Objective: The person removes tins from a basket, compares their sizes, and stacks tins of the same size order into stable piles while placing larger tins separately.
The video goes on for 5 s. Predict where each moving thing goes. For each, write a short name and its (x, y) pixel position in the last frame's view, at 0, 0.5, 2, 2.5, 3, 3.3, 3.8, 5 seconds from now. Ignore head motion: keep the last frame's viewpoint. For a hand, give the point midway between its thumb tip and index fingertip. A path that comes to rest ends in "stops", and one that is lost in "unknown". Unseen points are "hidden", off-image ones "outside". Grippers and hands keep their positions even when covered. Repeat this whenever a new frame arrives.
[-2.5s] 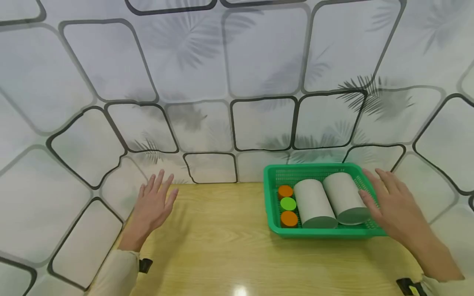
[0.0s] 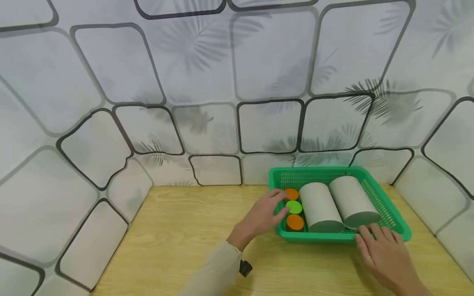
small orange tin: (295, 223) (295, 223) (295, 223) (295, 223) (302, 225) hidden hidden (283, 213)
left hand: (290, 203) (302, 210) (302, 223) (304, 223) (300, 222) (298, 223) (299, 220) (282, 210)

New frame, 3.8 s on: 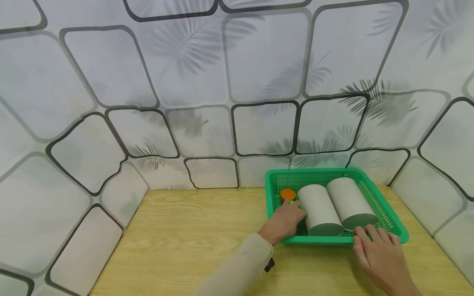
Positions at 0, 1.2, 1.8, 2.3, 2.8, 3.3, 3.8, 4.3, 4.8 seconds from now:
small orange tin: hidden (278, 217) (252, 213) (240, 208) (237, 203) (236, 201) (235, 202) stops
left hand: (296, 222) (278, 213) (255, 213) (243, 208) (240, 203) (238, 201) (239, 199) (242, 195) (254, 190)

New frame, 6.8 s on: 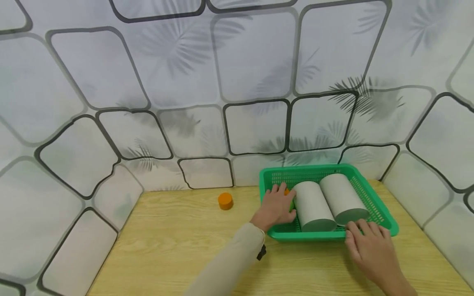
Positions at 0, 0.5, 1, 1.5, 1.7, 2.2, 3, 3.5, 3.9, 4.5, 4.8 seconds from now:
small green tin: hidden hidden hidden hidden hidden hidden hidden hidden (244, 191) (225, 198) (215, 199)
left hand: (295, 199) (294, 202) (294, 204) (294, 203) (295, 202) (293, 199) (281, 196) (265, 197) (250, 197) (229, 198) (218, 199)

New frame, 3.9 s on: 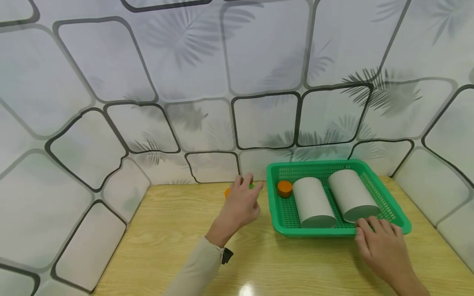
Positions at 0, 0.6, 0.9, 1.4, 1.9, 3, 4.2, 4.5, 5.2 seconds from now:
small green tin: (252, 187) (233, 193) (222, 194) (218, 193) (225, 189) (232, 189) stops
left hand: (257, 193) (236, 193) (225, 194) (221, 193) (229, 189) (237, 188) (266, 183) (274, 182) (287, 184)

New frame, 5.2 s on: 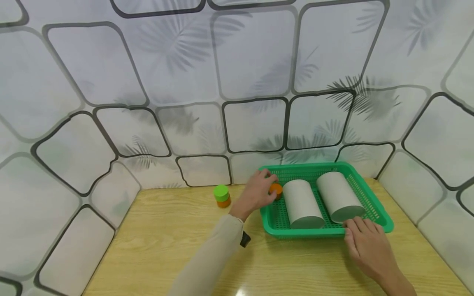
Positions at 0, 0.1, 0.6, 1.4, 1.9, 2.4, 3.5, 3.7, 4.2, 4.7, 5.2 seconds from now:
small orange tin: (276, 190) (276, 190) (282, 190) hidden hidden hidden (279, 188) (277, 188) (264, 186) (248, 185) (231, 182)
left hand: (277, 186) (278, 186) (282, 187) (285, 188) (284, 189) (285, 188) (282, 184) (280, 184) (267, 185) (251, 185) (236, 183)

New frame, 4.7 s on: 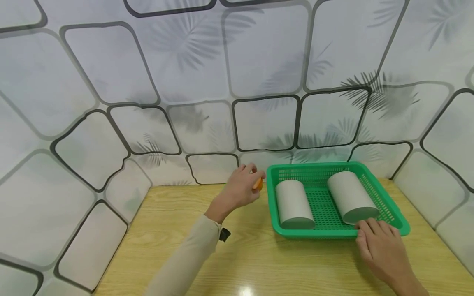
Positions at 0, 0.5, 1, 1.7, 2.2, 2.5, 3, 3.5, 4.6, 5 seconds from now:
small orange tin: (258, 184) (241, 181) (230, 182) stops
left hand: (261, 184) (245, 182) (234, 183) (235, 184) (236, 184) (236, 185) (243, 180) (260, 183) (298, 192) (306, 196)

